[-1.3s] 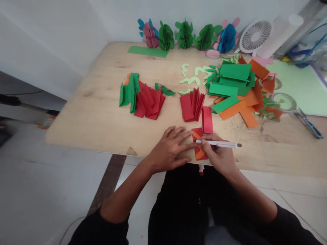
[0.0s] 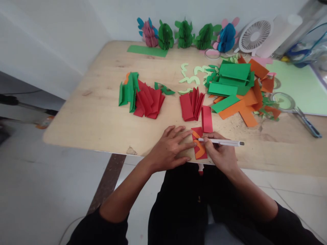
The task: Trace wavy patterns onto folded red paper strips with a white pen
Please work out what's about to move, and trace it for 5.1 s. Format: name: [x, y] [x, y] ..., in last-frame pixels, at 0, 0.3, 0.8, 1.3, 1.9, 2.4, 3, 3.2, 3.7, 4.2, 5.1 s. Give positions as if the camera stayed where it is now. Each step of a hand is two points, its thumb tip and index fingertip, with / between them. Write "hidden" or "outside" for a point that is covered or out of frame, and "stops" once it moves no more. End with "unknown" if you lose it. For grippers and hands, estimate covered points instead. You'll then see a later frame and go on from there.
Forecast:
white pen: [221, 142] [221, 142] [225, 153] [217, 168] [219, 168] [226, 160] [221, 156] [220, 156] [223, 159] [226, 162] [220, 171]
left hand: [189, 159]/[196, 146] [189, 159]/[196, 146] [189, 159]/[196, 146] [190, 159]/[196, 145] [190, 168]/[197, 153] [188, 168]/[198, 157] stops
right hand: [204, 139]/[201, 140] [205, 139]/[202, 140] [207, 145]/[202, 141] [205, 154]/[201, 148] [206, 154]/[202, 148] [208, 151]/[202, 147] [203, 149]/[199, 149] [202, 148]/[199, 149] [206, 150]/[202, 151] [208, 152]/[205, 153] [205, 157]/[199, 150]

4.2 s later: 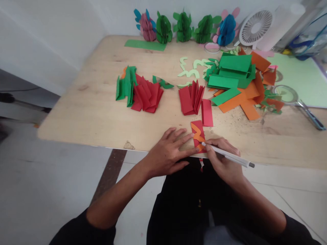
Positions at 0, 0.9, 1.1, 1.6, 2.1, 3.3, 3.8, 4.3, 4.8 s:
white pen: [227, 154] [222, 164] [221, 164] [227, 150] [225, 150] [230, 148] stops
right hand: [209, 145]/[206, 146] [205, 150]/[199, 143] [205, 149]/[200, 144] [204, 146]/[202, 149] [203, 146]/[202, 150] [208, 143]/[206, 147] stops

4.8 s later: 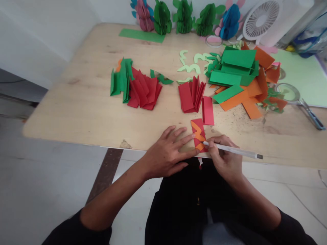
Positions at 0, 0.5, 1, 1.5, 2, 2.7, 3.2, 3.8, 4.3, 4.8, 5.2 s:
white pen: [232, 150] [228, 149] [240, 153] [223, 159] [220, 159] [220, 158] [221, 159] [222, 160] [249, 159] [262, 155] [263, 149]
orange wavy paper template: [199, 136] [198, 136] [200, 137] [199, 138] [199, 139] [200, 140] [198, 138] [198, 139] [224, 144] [229, 150] [232, 137]
folded red paper strip: [199, 135] [199, 135] [199, 135] [199, 135] [199, 135] [199, 135] [198, 136] [199, 137] [212, 152] [212, 152] [209, 143]
left hand: [188, 163]/[199, 152] [187, 163]/[199, 152] [188, 164]/[198, 153] [199, 139]/[194, 134] [197, 138]/[194, 135] [198, 137]/[195, 133] [194, 135]/[193, 129] [189, 134]/[192, 133] [209, 131]/[212, 133] [219, 132]/[221, 134] [208, 149]/[206, 136]
right hand: [210, 142]/[208, 145] [207, 141]/[205, 143] [219, 142]/[213, 137] [214, 145]/[209, 138] [213, 146]/[208, 139] [214, 146]/[209, 138] [215, 146]/[209, 138] [215, 146]/[210, 140] [232, 140]/[222, 132] [236, 143]/[231, 133] [239, 135]/[238, 127]

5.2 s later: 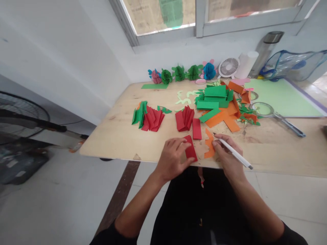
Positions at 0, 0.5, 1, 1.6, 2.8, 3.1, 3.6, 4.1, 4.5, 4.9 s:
white pen: [234, 152] [232, 154] [231, 155] [230, 157] [227, 159] [227, 159] [228, 159] [228, 157] [214, 155] [201, 153]
orange wavy paper template: [210, 144] [209, 145] [208, 146] [207, 147] [206, 148] [207, 148] [207, 147] [207, 147] [195, 147] [191, 145]
folded red paper strip: [190, 149] [187, 146] [156, 128] [156, 115] hidden hidden hidden hidden hidden hidden
folded red paper strip: [197, 129] [197, 129] [197, 129] [197, 129] [197, 129] [197, 129] [197, 128] [188, 146] stops
dark green paper cutout: [164, 110] [164, 110] [164, 110] [164, 110] [176, 100] stops
left hand: [192, 155]/[190, 145] [188, 157]/[189, 156] [149, 138]/[152, 134] [158, 122]/[162, 116] [178, 99]/[176, 96] [178, 110]/[179, 105] [197, 134]/[194, 138] [185, 152]/[183, 158] [181, 152]/[186, 147] [180, 150]/[185, 147]
right hand: [213, 142]/[214, 137] [212, 143]/[213, 139] [211, 143]/[213, 140] [211, 143]/[213, 141] [210, 145]/[209, 142] [210, 147]/[209, 143] [211, 147]/[212, 142] [211, 145]/[211, 141] [199, 145]/[198, 142] [195, 143]/[194, 141]

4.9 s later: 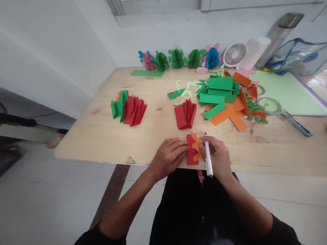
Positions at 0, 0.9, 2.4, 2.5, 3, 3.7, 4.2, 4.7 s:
white pen: [208, 157] [235, 169] [206, 154] [205, 154] [209, 166] [202, 164] stops
orange wavy paper template: [197, 147] [216, 153] [197, 148] [196, 148] [197, 149] [195, 148] stops
left hand: [185, 153]/[190, 149] [185, 147]/[179, 155] [190, 155]/[193, 152] stops
right hand: [201, 144]/[200, 141] [221, 153]/[220, 148] [201, 144]/[198, 141] [200, 144]/[197, 141] [205, 156]/[200, 149] [201, 155]/[194, 149] stops

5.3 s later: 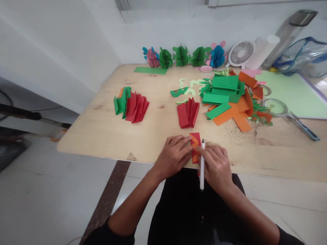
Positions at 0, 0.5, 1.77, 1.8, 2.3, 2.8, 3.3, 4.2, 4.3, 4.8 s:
white pen: [202, 165] [203, 165] [203, 165] [203, 165] [202, 165] [203, 165] [201, 164] [220, 147] [218, 142] [211, 137]
right hand: [203, 156]/[196, 149] [204, 155]/[196, 149] [204, 155]/[197, 149] [204, 155]/[196, 149] [203, 155]/[196, 150] [203, 155]/[196, 149] [200, 154]/[193, 147] [202, 139]/[197, 134] [201, 136]/[196, 133] [195, 134]/[193, 134]

